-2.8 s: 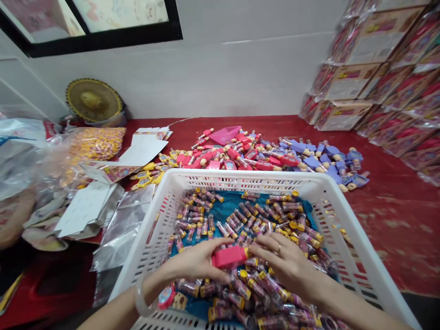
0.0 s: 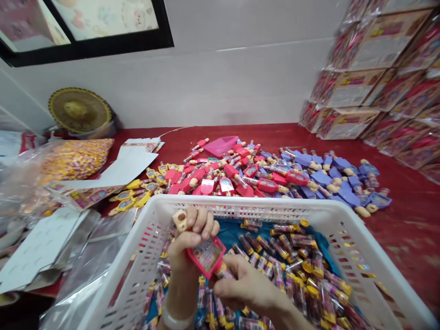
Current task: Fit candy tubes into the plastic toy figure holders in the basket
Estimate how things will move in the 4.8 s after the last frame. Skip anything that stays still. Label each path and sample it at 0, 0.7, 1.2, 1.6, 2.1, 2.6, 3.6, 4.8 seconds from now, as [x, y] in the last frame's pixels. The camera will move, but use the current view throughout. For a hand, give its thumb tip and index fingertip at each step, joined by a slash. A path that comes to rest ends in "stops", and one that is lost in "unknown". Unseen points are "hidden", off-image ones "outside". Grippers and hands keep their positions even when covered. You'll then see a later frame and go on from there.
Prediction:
red plastic toy figure holder: [205, 254] [218, 238] [214, 236] [215, 237] [224, 238] [225, 244] [229, 244] [225, 250]
candy tube with yellow cap: [225, 274] [237, 256] [236, 255] [239, 253] [245, 248] [245, 262] [244, 262] hidden
left hand: [205, 234]/[194, 227] [219, 225]/[210, 216] [212, 223]/[205, 218] [206, 220]/[206, 217] [220, 226]/[216, 213] [221, 226]/[218, 220] [228, 230]/[225, 222] [218, 223]/[219, 233]
right hand: [213, 291]/[216, 283] [232, 257]/[227, 250] [226, 259]/[224, 247] [235, 253]/[228, 244] [240, 252]/[236, 250] [237, 259]/[233, 257] [236, 267]/[236, 265] [231, 266]/[231, 268]

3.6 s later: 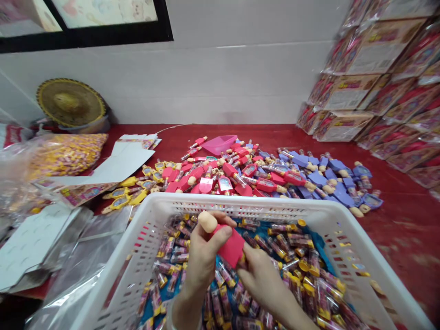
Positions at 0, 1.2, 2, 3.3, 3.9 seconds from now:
red plastic toy figure holder: [228, 245] [225, 251] [220, 266] [223, 253] [219, 264]
candy tube with yellow cap: [243, 262] hidden [241, 289] [240, 278] [234, 282]
left hand: [229, 231]/[226, 222] [218, 224]/[219, 234] [211, 230]/[217, 232] [215, 223]/[220, 230] [202, 237]/[209, 241]
right hand: [235, 268]/[235, 265] [230, 267]/[230, 269] [224, 298]/[225, 292] [223, 286]/[227, 282] [215, 305]/[221, 290]

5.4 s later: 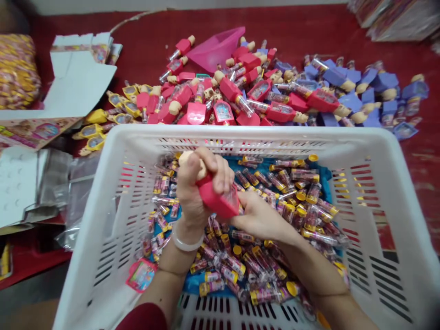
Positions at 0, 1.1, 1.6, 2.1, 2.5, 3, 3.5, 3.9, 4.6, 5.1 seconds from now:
red plastic toy figure holder: [217, 193] [225, 199] [229, 198] [218, 186] [210, 185] [214, 193] [207, 200] [213, 208] [219, 190] [219, 192]
candy tube with yellow cap: [241, 210] [245, 214] [251, 208] [241, 204] [235, 207] [234, 211] [233, 215] [237, 224] [237, 204] [239, 205]
left hand: [192, 151]/[214, 173] [206, 166]/[218, 171] [208, 178]/[218, 175] [191, 152]/[202, 164] [181, 145]/[198, 157] [207, 164]/[206, 166] [182, 164]/[206, 177] [170, 182]/[197, 197] [218, 174]/[212, 177] [217, 176]/[216, 175]
right hand: [221, 217]/[230, 217] [224, 218]/[233, 213] [237, 209]/[246, 211] [222, 212]/[232, 209] [220, 223]/[228, 221] [216, 227]/[224, 223] [216, 228]/[227, 222] [220, 249]/[222, 240] [226, 208]/[228, 206] [226, 210]/[230, 207]

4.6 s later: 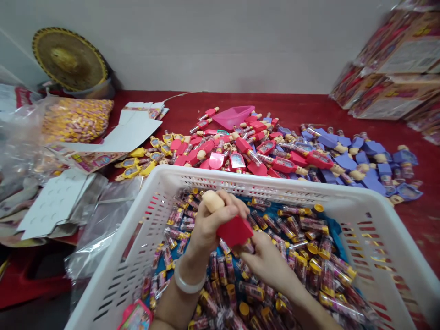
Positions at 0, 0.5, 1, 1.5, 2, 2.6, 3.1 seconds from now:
left hand: [236, 212]/[231, 214] [236, 214]/[235, 213] [235, 217]/[235, 217] [223, 205]/[230, 209] [235, 206]/[237, 202] [228, 205]/[230, 210] [228, 206]/[228, 215]

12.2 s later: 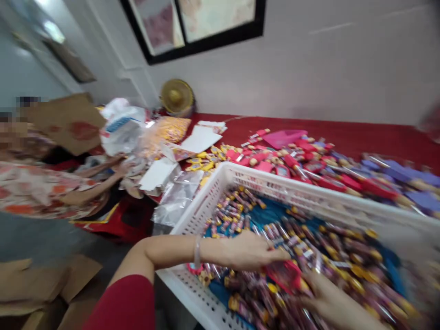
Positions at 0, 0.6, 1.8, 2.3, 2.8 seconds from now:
red plastic toy figure holder: [283, 273] [281, 262] [277, 274] [280, 271] [279, 265]
left hand: [273, 269]/[289, 258] [266, 252]/[285, 243] [266, 287]/[270, 278] [275, 281]/[266, 282] [269, 270]/[271, 260]
right hand: [295, 295]/[293, 297] [300, 288]/[297, 284] [312, 284]/[304, 282] [315, 272]/[306, 265] [316, 283]/[306, 275]

